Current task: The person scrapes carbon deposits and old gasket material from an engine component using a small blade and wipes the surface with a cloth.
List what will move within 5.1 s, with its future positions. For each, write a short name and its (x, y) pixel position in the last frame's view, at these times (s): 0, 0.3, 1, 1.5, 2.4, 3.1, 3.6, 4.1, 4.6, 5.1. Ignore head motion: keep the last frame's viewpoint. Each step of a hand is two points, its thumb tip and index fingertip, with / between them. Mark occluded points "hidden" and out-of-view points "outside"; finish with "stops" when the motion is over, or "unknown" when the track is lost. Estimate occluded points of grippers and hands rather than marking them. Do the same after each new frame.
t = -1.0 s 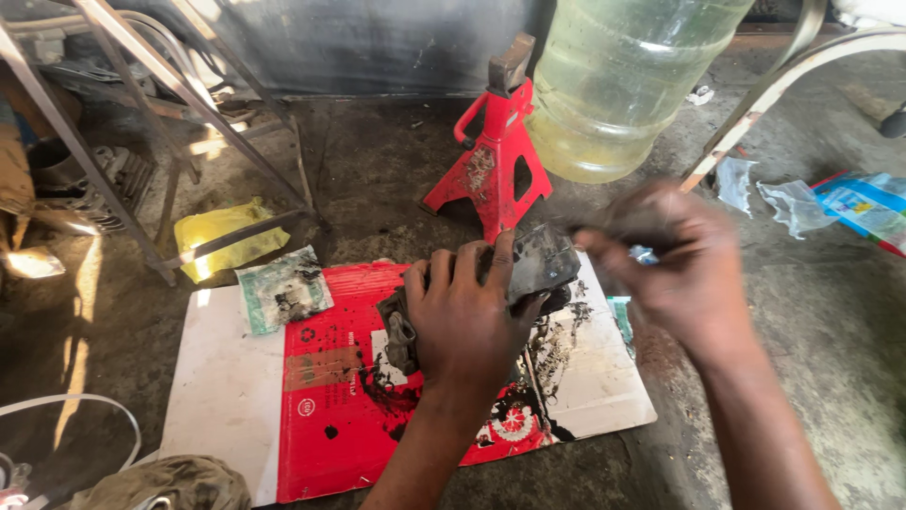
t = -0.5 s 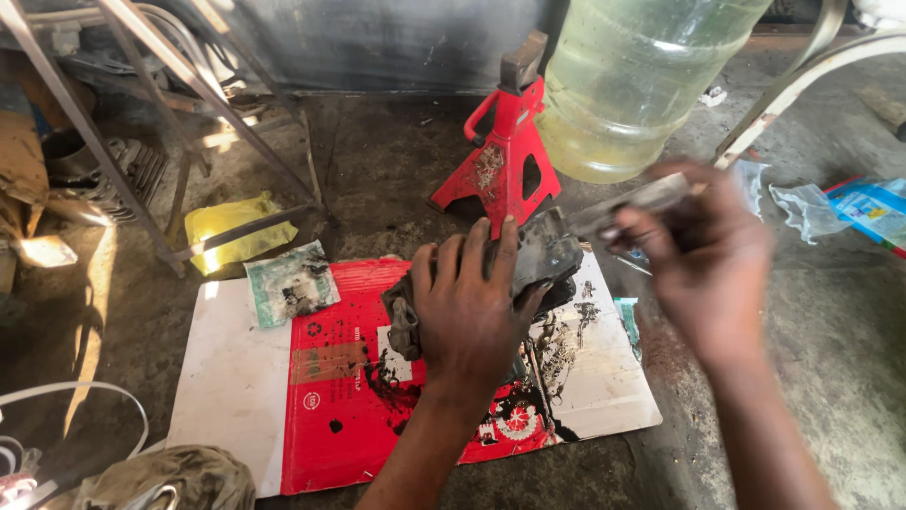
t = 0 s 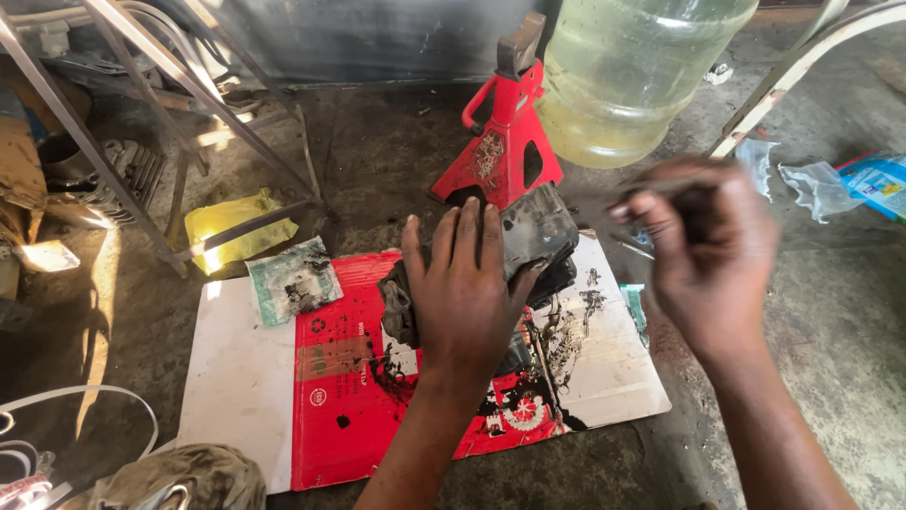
small metal scraper blade: (630, 201) (580, 223) (582, 235) (597, 228) (583, 225) (576, 234) (561, 245) (552, 253) (548, 249) (539, 250)
left hand: (537, 269)/(485, 210) (528, 272)/(480, 210) (524, 275)/(479, 208) (524, 275)/(480, 208) (527, 269)/(473, 204) (524, 270)/(473, 203) (524, 270)/(472, 205) (528, 264)/(474, 202) (523, 266)/(471, 203) (516, 274)/(471, 206)
right hand: (635, 202)/(660, 190) (582, 233)/(591, 208) (576, 259)/(583, 221) (586, 236)/(598, 223) (571, 215)/(577, 214) (562, 229)/(576, 229) (556, 237)/(573, 231) (548, 248)/(563, 243) (540, 250)/(564, 249) (533, 252)/(557, 258)

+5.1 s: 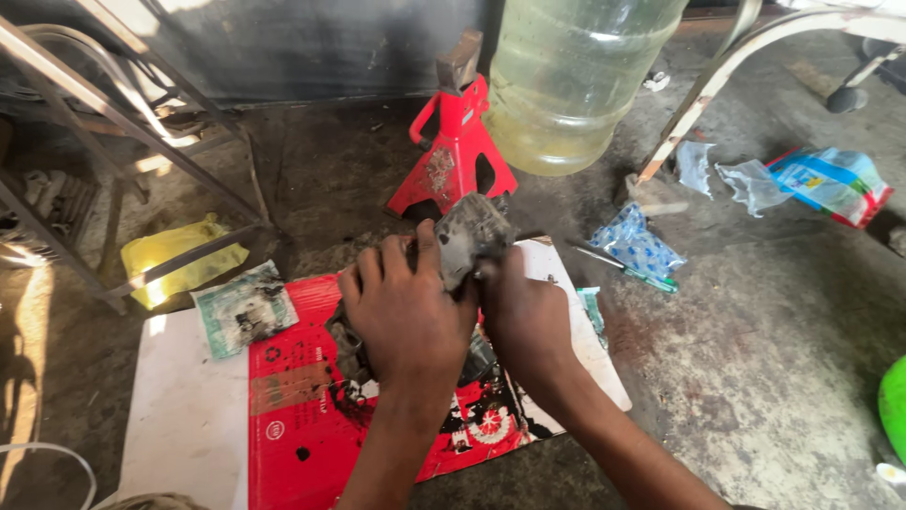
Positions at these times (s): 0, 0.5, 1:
small metal scraper blade: (493, 261) (546, 244) (523, 240)
right hand: (487, 264)/(511, 267) (544, 216)/(558, 234) (501, 243)/(518, 231)

